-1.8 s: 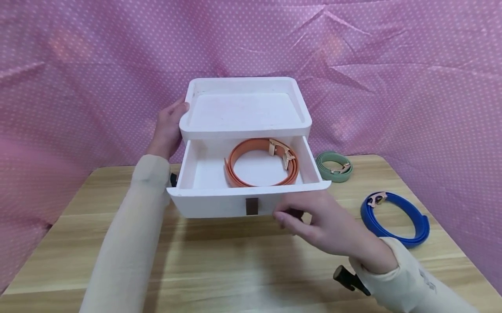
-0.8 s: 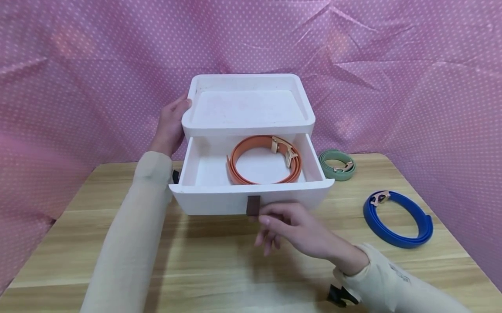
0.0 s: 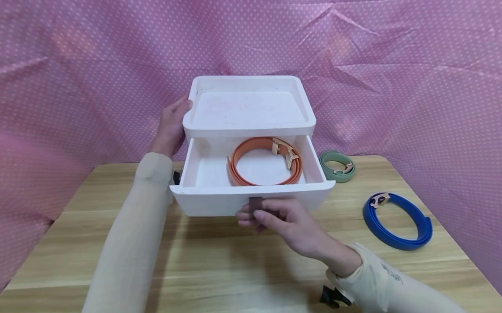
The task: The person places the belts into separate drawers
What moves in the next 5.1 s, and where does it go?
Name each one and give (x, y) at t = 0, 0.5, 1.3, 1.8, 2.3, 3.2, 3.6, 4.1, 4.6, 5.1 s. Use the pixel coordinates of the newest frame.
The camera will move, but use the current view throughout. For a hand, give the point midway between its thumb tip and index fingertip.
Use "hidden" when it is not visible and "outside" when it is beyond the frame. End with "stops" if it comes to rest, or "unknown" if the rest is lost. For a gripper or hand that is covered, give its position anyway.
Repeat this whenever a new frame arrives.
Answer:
white top drawer with brown tab: (248, 197) (247, 193) (247, 189) (247, 187) (247, 185) (247, 180) (246, 178) stops
right hand: (245, 213) (244, 205) (243, 201) (243, 198) (242, 195) (242, 191) (242, 189) (241, 189) (241, 189) (243, 184)

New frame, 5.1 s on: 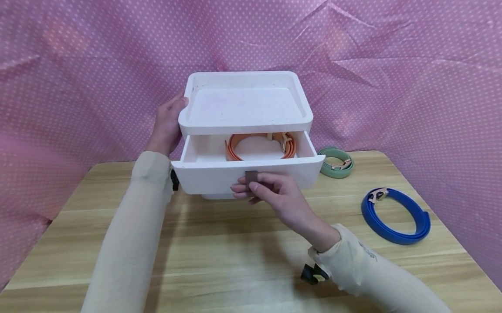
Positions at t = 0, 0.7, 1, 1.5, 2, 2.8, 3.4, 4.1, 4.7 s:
white top drawer with brown tab: (244, 172) (244, 171) (243, 169) (242, 167) (243, 167) (243, 166) (240, 162) stops
right hand: (240, 182) (240, 181) (239, 178) (238, 176) (239, 175) (238, 175) (236, 171) stops

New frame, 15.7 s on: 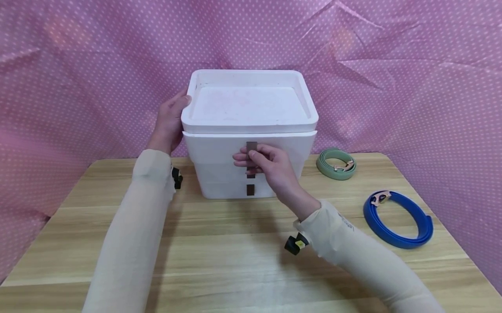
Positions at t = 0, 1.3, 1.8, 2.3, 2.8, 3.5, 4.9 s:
right hand: (243, 155) (239, 147) (241, 148) (241, 148) (247, 167) (247, 178) (244, 181)

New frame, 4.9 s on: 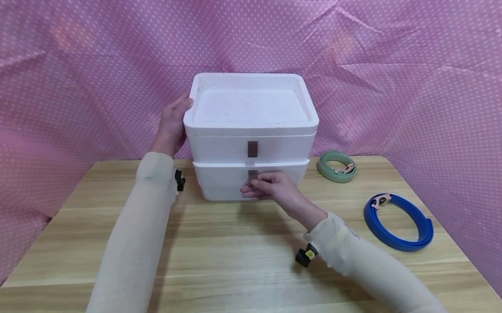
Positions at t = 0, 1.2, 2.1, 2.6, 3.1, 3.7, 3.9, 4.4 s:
white middle drawer with brown tab: (246, 177) (247, 181) (247, 184) (248, 187) (248, 188) (248, 191) stops
right hand: (246, 184) (246, 189) (247, 194) (246, 197) (246, 198) (246, 202) stops

